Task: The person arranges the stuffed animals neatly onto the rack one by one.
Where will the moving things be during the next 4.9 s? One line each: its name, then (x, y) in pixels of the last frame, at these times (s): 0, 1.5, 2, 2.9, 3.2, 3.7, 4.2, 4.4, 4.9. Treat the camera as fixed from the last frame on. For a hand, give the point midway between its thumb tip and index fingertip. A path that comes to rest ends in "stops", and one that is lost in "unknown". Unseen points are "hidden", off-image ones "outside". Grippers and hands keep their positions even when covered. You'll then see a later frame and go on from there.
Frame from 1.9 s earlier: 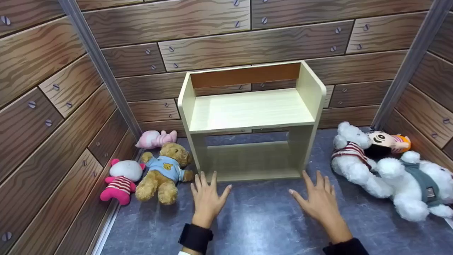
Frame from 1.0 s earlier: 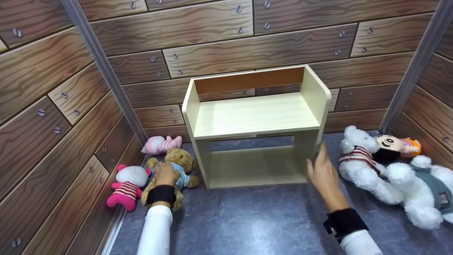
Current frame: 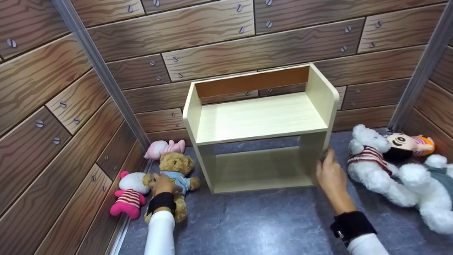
brown teddy bear in blue shirt: (172, 181) (168, 182) (174, 187) (234, 187) (236, 172) (237, 156) stops
left hand: (179, 182) (172, 180) (179, 184) (233, 184) (236, 171) (233, 155) (235, 147) (235, 149) (236, 152)

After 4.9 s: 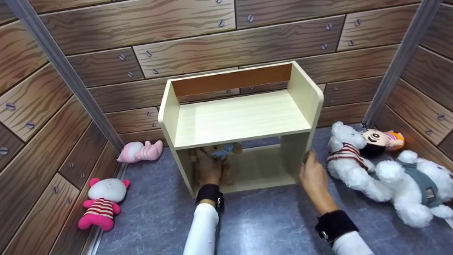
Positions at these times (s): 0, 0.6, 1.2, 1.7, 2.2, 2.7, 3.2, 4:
white teddy bear in striped shirt: (349, 158) (349, 158) (348, 156) (343, 160) (345, 163) (347, 165) (343, 183) (275, 176)
left hand: (217, 153) (217, 154) (217, 155) (218, 157) (210, 170) (187, 157) stops
right hand: (311, 161) (318, 160) (352, 161) (348, 164) unknown

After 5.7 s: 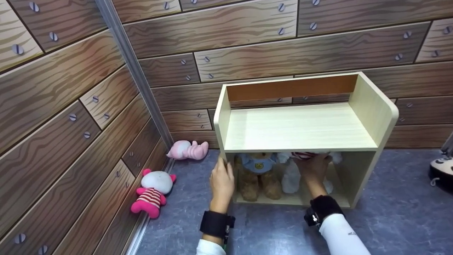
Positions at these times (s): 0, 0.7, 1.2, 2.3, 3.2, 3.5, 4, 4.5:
left hand: (234, 164) (234, 163) (249, 190) (264, 198) (263, 204) (263, 207) (267, 219) (268, 235)
right hand: (312, 151) (305, 160) (306, 160) (298, 161) (304, 164) (306, 165) (306, 168) (311, 189)

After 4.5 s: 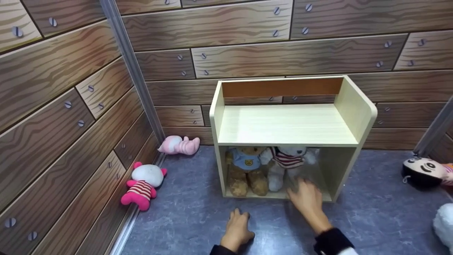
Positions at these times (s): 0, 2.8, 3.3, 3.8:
white teddy bear in green sweater: (444, 223) hidden outside (405, 219)
left hand: (256, 226) (258, 229) (263, 227) (280, 215)

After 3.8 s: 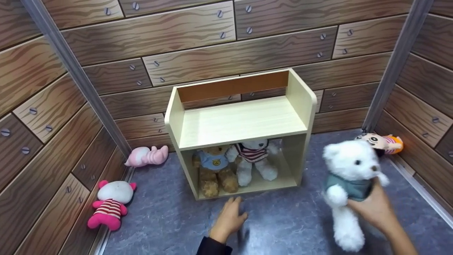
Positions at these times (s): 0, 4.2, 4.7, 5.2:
white teddy bear in striped shirt: (253, 156) (243, 157) stops
white teddy bear in green sweater: (352, 190) (277, 163) stops
left hand: (251, 207) (263, 157) (260, 156) (266, 156)
right hand: (357, 186) (286, 162) (285, 160) (283, 158)

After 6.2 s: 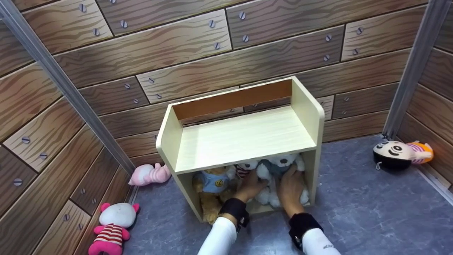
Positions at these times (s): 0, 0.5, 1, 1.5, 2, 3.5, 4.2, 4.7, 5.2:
pink and white striped plush doll: (113, 228) (113, 228) (113, 228) (113, 228) (113, 228) (113, 228) (113, 230) (120, 231) (143, 228)
left hand: (271, 176) (268, 191) (258, 198) (247, 194) (243, 197) (219, 209) (123, 234) (132, 236) (149, 232)
right hand: (291, 172) (290, 169) (288, 166) (288, 168) (290, 170) (290, 206) (329, 172) (322, 145) (321, 138)

